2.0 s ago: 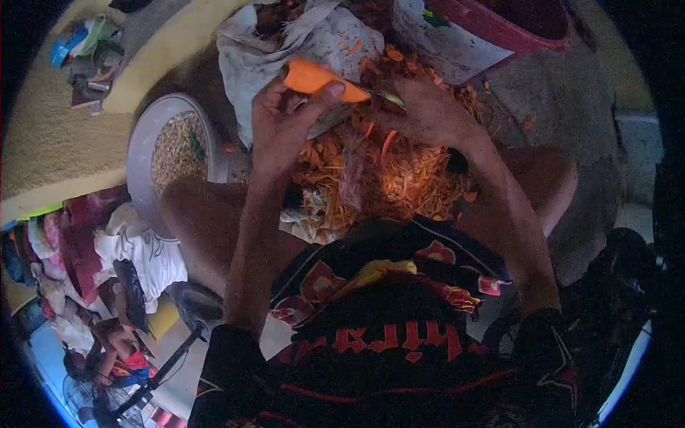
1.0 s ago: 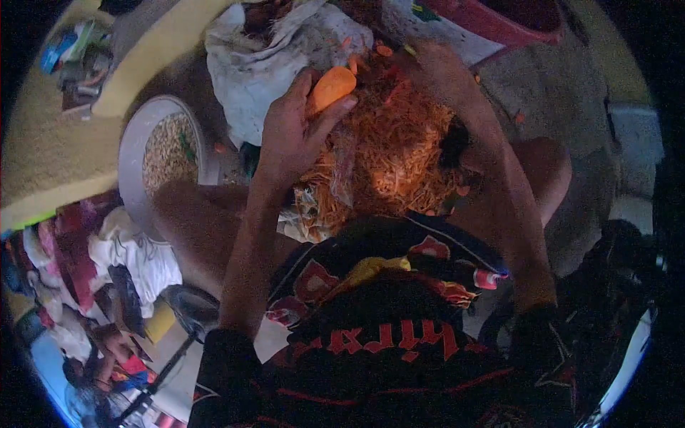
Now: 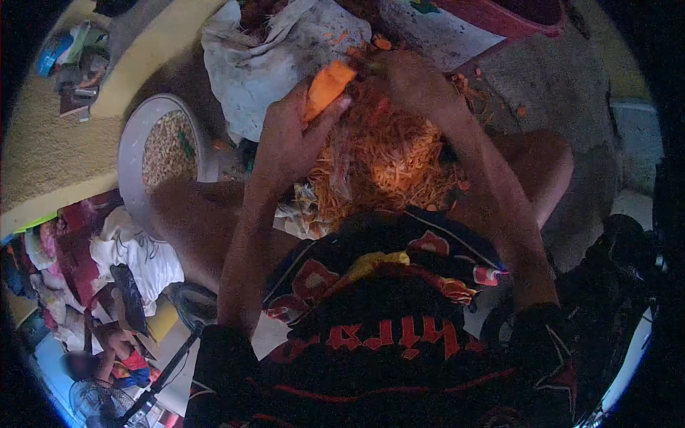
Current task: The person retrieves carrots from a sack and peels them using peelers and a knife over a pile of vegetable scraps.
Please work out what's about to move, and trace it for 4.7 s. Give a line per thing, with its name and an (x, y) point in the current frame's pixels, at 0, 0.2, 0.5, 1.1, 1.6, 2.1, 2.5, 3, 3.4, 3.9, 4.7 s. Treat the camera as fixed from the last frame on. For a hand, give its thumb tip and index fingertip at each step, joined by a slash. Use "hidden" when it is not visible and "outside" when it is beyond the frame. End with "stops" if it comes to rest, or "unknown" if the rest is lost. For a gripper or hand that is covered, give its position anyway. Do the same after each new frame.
slender peeled carrot: (326, 90) (327, 89) (353, 107) outside hidden hidden hidden hidden hidden hidden hidden
short thick carrot: hidden hidden hidden hidden hidden (260, 2) (267, 0) outside (264, 5) (320, 51) (303, 53)
green-handled knife: (371, 66) hidden hidden hidden (412, 104) (405, 89) (398, 97) (394, 71) (372, 48) (379, 42) (366, 57)
orange-red Y-shaped peeler: (375, 106) (404, 88) (417, 126) hidden hidden hidden hidden hidden hidden (382, 80) (369, 97)
left hand: (346, 100)/(331, 89) (348, 99)/(328, 81) (365, 127)/(352, 97) outside (252, 10)/(261, 3) (250, 18)/(257, 0) (266, 11)/outside outside (238, 2)/outside (288, 66)/(317, 47) (290, 57)/(311, 40)
right hand: (377, 74)/(371, 55) (404, 67)/(402, 47) (403, 98)/(402, 78) (423, 110)/(419, 100) (436, 108)/(427, 96) (433, 96)/(418, 82) (432, 101)/(416, 88) (415, 83)/(396, 68) (405, 62)/(378, 39) (406, 68)/(393, 41) (386, 77)/(380, 60)

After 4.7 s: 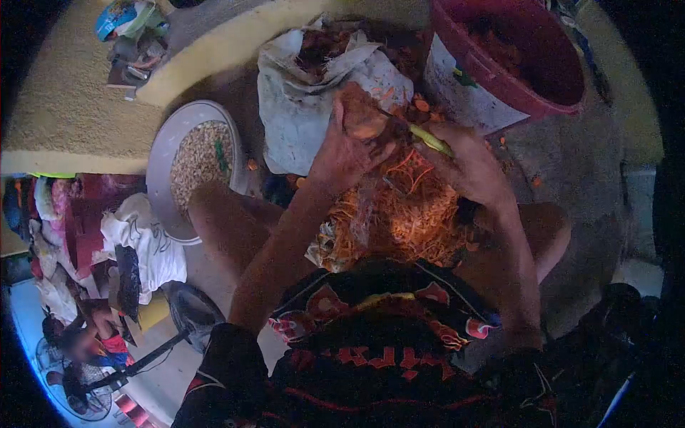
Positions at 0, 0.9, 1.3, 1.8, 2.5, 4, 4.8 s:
short thick carrot: (362, 112) (365, 137) (338, 128) (324, 135) (350, 117) (351, 129) (378, 152)
green-handled knife: (413, 129) (390, 143) (436, 106) (380, 158) (409, 122) (447, 107) (416, 118)
orange-red Y-shaped peeler: (409, 164) (407, 174) (440, 156) (393, 184) (413, 169) hidden (423, 165)
left hand: (352, 115)/(369, 101) (385, 157)/(366, 126) (339, 116)/(344, 112) (293, 121)/(339, 117) (326, 124)/(349, 107) (348, 159)/(326, 104) (367, 188)/(358, 124)
right hand: (426, 150)/(423, 134) (411, 160)/(413, 139) (440, 126)/(453, 127) (402, 179)/(405, 158) (414, 152)/(418, 133) (451, 130)/(458, 119) (422, 146)/(425, 139)

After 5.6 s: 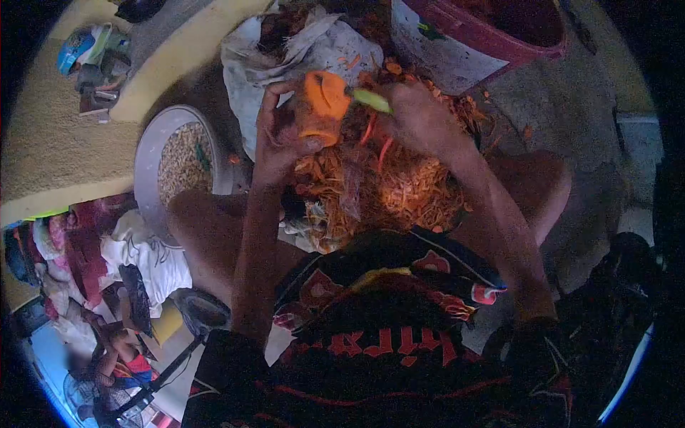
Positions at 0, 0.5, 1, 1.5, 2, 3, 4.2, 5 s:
short thick carrot: (322, 108) (305, 96) (313, 96) (324, 97) (327, 101) (322, 111) stops
green-handled knife: (356, 94) (359, 100) (380, 72) (368, 103) (364, 108) (366, 113) (351, 119) (426, 45)
orange-red Y-shaped peeler: (378, 136) (377, 144) (391, 128) (388, 139) (383, 134) (393, 144) (376, 148) (394, 100)
left hand: (323, 140)/(297, 82) (287, 124)/(292, 75) (292, 117)/(304, 70) (336, 121)/(314, 76) (344, 122)/(323, 87) (349, 123)/(336, 100) (341, 131)/(324, 103) (332, 119)/(319, 94)
right hand: (382, 116)/(382, 97) (383, 120)/(378, 100) (394, 96)/(403, 83) (386, 119)/(389, 102) (390, 119)/(382, 96) (391, 129)/(387, 107) (375, 138)/(371, 114) (403, 80)/(413, 75)

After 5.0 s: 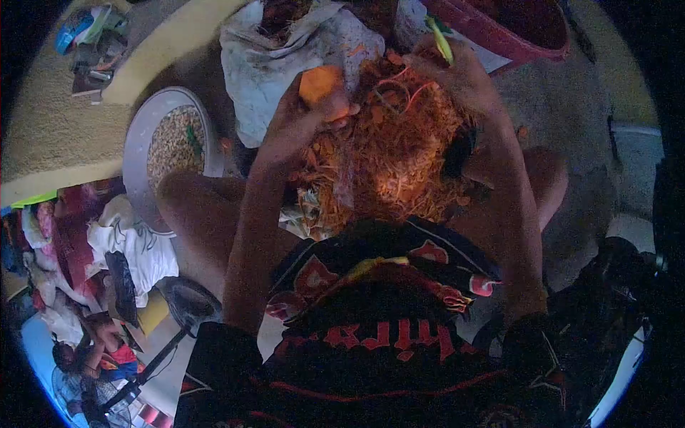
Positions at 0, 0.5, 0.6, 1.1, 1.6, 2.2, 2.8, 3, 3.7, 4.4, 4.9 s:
short thick carrot: (324, 92) (342, 97) (348, 98) (347, 102) (348, 109) (347, 103) (350, 93) (348, 92) (350, 101) (344, 105) (357, 142)
green-handled knife: (437, 34) (434, 39) (435, 36) (429, 45) (459, 27) (434, 54) (422, 40) (429, 43) (431, 56) (436, 60) (462, 24)
orange-red Y-shaped peeler: (400, 86) (391, 67) (390, 66) (381, 80) (406, 43) (383, 89) (378, 75) (380, 77) (382, 88) (382, 93) (413, 46)
left hand: (339, 98)/(326, 73) (355, 124)/(347, 75) (361, 128)/(351, 77) (360, 134)/(348, 80) (355, 149)/(346, 81) (363, 149)/(348, 76) (364, 127)/(343, 73) (367, 131)/(349, 71) (362, 141)/(343, 75) (356, 123)/(338, 86) (365, 181)/(360, 105)
right hand: (411, 66)/(421, 63) (382, 56)/(391, 49) (389, 41)/(397, 38) (383, 58)/(391, 44) (413, 20)/(424, 18) (377, 85)/(385, 64) (375, 70)/(384, 49) (377, 67)/(384, 43) (386, 75)/(388, 51) (391, 70)/(395, 48) (414, 37)/(418, 21)

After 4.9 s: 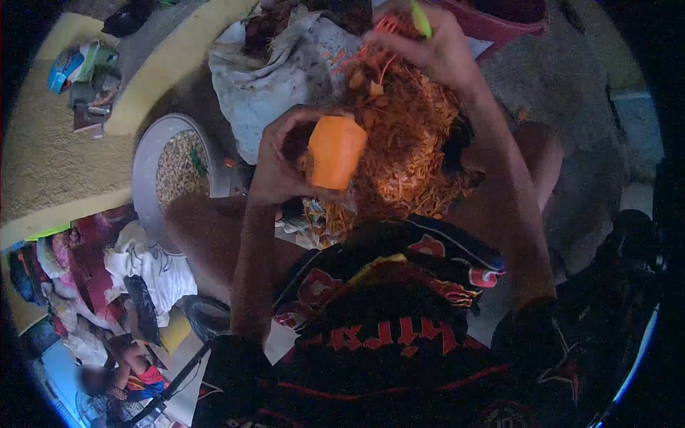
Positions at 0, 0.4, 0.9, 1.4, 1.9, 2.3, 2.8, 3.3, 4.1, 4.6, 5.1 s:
short thick carrot: (335, 152) (336, 134) (337, 144) (326, 132) (319, 118) (315, 115) (317, 114) (324, 118) (323, 133) (319, 116) (316, 120)
green-handled knife: (418, 16) (410, 47) (425, 13) (418, 26) (412, 43) (401, 52) (430, 25) (403, 50) (402, 49) (401, 49) (409, 33)
orange-red Y-shaped peeler: (374, 49) (365, 92) (378, 46) (371, 59) (361, 81) (348, 100) (370, 50) (357, 89) (373, 45) (348, 96) (359, 60)
left hand: (349, 188)/(333, 116) (347, 176)/(326, 105) (353, 185)/(330, 106) (344, 176)/(319, 104) (340, 157)/(304, 91) (331, 146)/(302, 82) (325, 144)/(301, 82) (343, 157)/(310, 85) (339, 174)/(305, 94) (340, 150)/(303, 82) (335, 155)/(303, 94)
right hand: (372, 40)/(375, 23) (361, 80)/(362, 56) (377, 24)/(385, 18) (364, 53)/(372, 41) (365, 61)/(369, 43) (345, 65)/(354, 45) (377, 19)/(383, 8) (351, 71)/(354, 59) (376, 20)/(383, 12) (344, 69)/(350, 50) (359, 45)/(365, 29)

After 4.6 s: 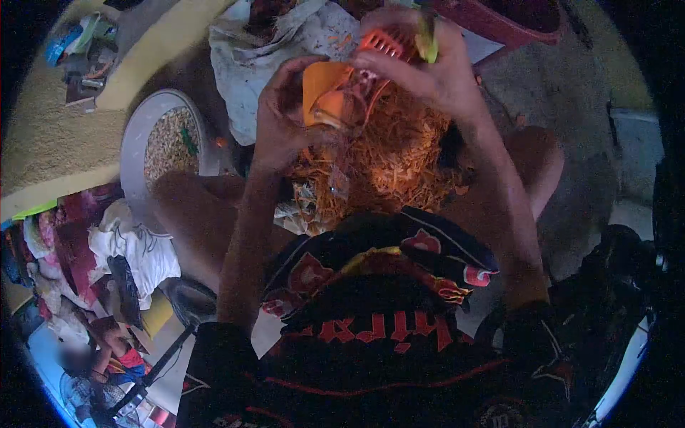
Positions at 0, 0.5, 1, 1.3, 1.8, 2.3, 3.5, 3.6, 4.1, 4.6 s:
short thick carrot: (327, 94) (323, 98) (328, 98) (325, 99) hidden hidden (321, 81) (333, 84) (346, 100) (343, 104)
green-handled knife: (426, 34) (433, 20) (426, 28) (426, 35) (423, 27) hidden (446, 44) (431, 48) stops
orange-red Y-shaped peeler: (364, 75) (377, 40) (371, 63) (370, 67) (367, 37) hidden (373, 55) (378, 68) (382, 67) (390, 49)
left hand: (347, 131)/(313, 58) (340, 137)/(311, 71) (344, 136)/(315, 75) (344, 140)/(320, 69) (287, 80)/(291, 75) (323, 164)/(311, 151) (314, 103)/(327, 68) (325, 102)/(332, 61) (349, 135)/(343, 75) (348, 156)/(348, 81)
right hand: (363, 46)/(371, 28) (380, 25)/(386, 11) (382, 24)/(386, 11) (371, 38)/(381, 21) (384, 13)/(403, 8) (436, 3)/(438, 0) (390, 28)/(402, 13) (380, 48)/(391, 27) (376, 47)/(386, 20) (402, 16)/(417, 5)

